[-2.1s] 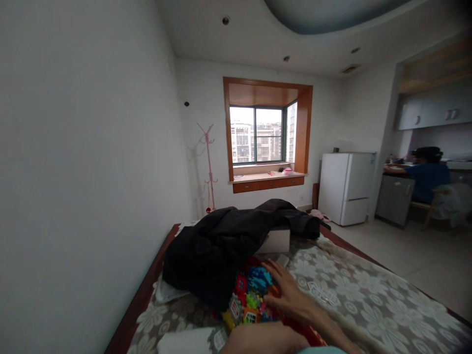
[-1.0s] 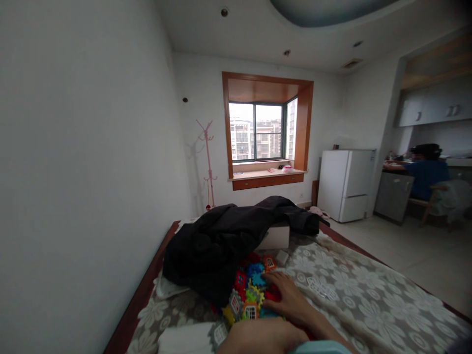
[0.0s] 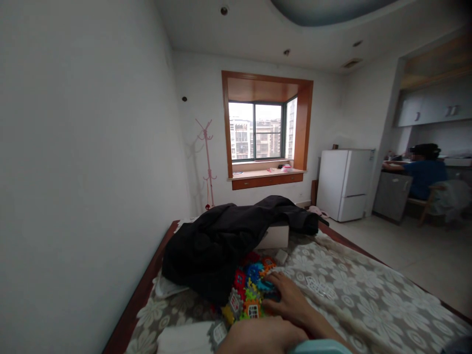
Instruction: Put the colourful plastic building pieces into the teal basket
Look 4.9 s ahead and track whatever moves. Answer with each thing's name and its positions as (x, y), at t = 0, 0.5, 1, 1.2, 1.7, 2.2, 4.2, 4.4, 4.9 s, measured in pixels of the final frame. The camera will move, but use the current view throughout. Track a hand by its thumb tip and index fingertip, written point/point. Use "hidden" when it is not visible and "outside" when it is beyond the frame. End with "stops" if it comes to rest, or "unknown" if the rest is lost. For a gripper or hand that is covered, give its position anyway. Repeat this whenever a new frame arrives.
right hand: (267, 303)/(263, 282) (268, 298)/(273, 291) (269, 297)/(266, 285) (268, 299)/(270, 289) (268, 300)/(269, 292) (269, 304)/(268, 297) (279, 296)/(266, 295) (263, 287)/(262, 261) (265, 305)/(257, 282)

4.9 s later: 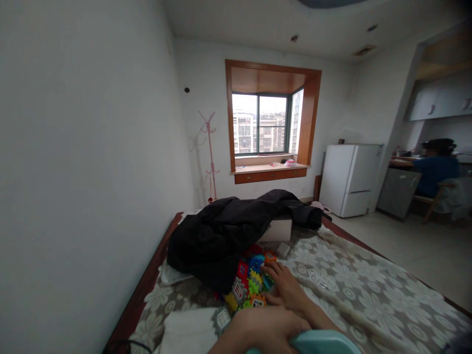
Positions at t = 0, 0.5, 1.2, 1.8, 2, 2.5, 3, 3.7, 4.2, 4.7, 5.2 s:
teal plastic basket: (326, 343) (324, 344) (325, 345) (326, 345) (326, 345) (326, 345) (325, 345) (317, 345) (311, 346) outside outside
handful of building pieces with orange window tile: (269, 263) (269, 263) (268, 282) (271, 286) (273, 286) (275, 283) (291, 269) (306, 315) (315, 351) outside outside
right hand: (266, 295)/(259, 273) (264, 292)/(258, 267) (265, 299)/(256, 277) (267, 296)/(257, 269) (267, 294)/(260, 275) (267, 288)/(266, 282) (284, 254)/(285, 259) (301, 340)/(289, 309) (311, 344)/(276, 331) (257, 302)/(254, 273) (254, 307)/(249, 271)

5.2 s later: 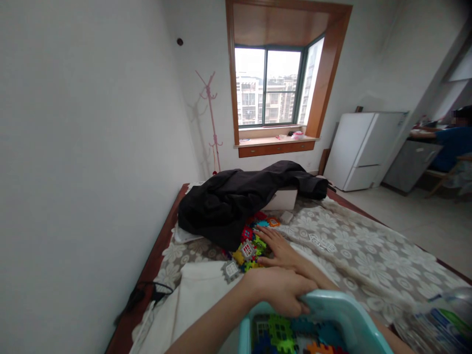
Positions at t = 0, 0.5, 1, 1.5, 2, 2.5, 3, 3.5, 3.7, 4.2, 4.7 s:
handful of red, yellow and green building pieces: (254, 241) (251, 246) (254, 249) (270, 229) (313, 257) (296, 346) stops
right hand: (257, 262)/(253, 234) (253, 255)/(245, 235) (253, 248)/(247, 239) (264, 221)/(270, 225) (297, 263)/(300, 261) (300, 294)/(278, 288) (255, 249)/(255, 231) (254, 250)/(254, 231) (257, 242)/(259, 233) (257, 241)/(260, 226) (257, 242)/(258, 229)

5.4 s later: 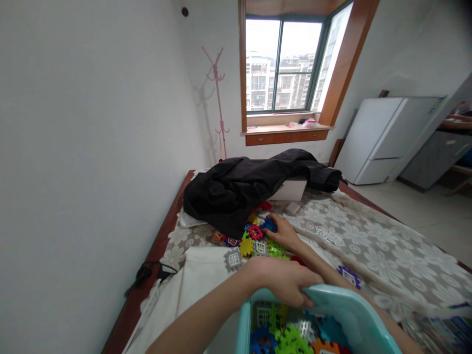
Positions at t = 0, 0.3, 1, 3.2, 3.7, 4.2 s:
handful of red, yellow and green building pieces: (296, 337) (296, 337) (297, 338) hidden (296, 348) hidden
handful of blue and orange building pieces: (269, 225) (270, 226) (274, 226) (316, 298) (262, 329) (256, 320)
right hand: (265, 230)/(265, 221) (264, 232)/(265, 221) (268, 226)/(266, 221) outside/(290, 321) (280, 231)/(272, 232) (258, 212)/(255, 210)

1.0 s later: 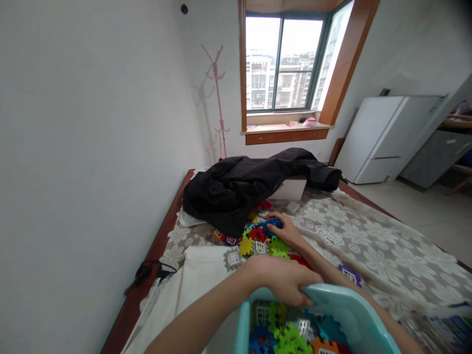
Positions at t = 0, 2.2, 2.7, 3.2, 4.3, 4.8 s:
handful of red, yellow and green building pieces: (296, 336) hidden (294, 346) hidden hidden hidden
handful of blue and orange building pieces: (273, 225) (315, 299) (261, 326) (257, 322) (260, 313) (261, 313)
handful of mostly red building pieces: (263, 206) (263, 206) (263, 206) (260, 213) (254, 222) (252, 227)
right hand: (268, 225)/(265, 220) outside/(288, 320) (279, 230)/(272, 231) (257, 211)/(254, 209) (247, 229)/(245, 216) (246, 236)/(244, 215)

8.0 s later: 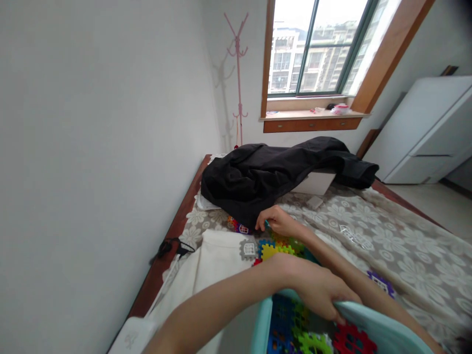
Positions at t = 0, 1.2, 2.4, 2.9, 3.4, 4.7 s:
teal plastic basket: (332, 333) (322, 338) outside outside stops
handful of purple and orange window pieces: (239, 227) (246, 224) (312, 219) outside stops
bunch of green, yellow and turquoise building pieces: (282, 250) (282, 250) (282, 250) (282, 250) (282, 250) (302, 255)
left hand: (344, 330)/(347, 323) (339, 326)/(340, 320) (340, 338)/(344, 324) (321, 242)/(324, 241) (259, 248)/(267, 242) (287, 265)/(296, 237)
right hand: (272, 225)/(262, 231) (244, 232)/(244, 220) (300, 226)/(303, 216) outside (399, 299)/(374, 289) (313, 271)/(304, 245)

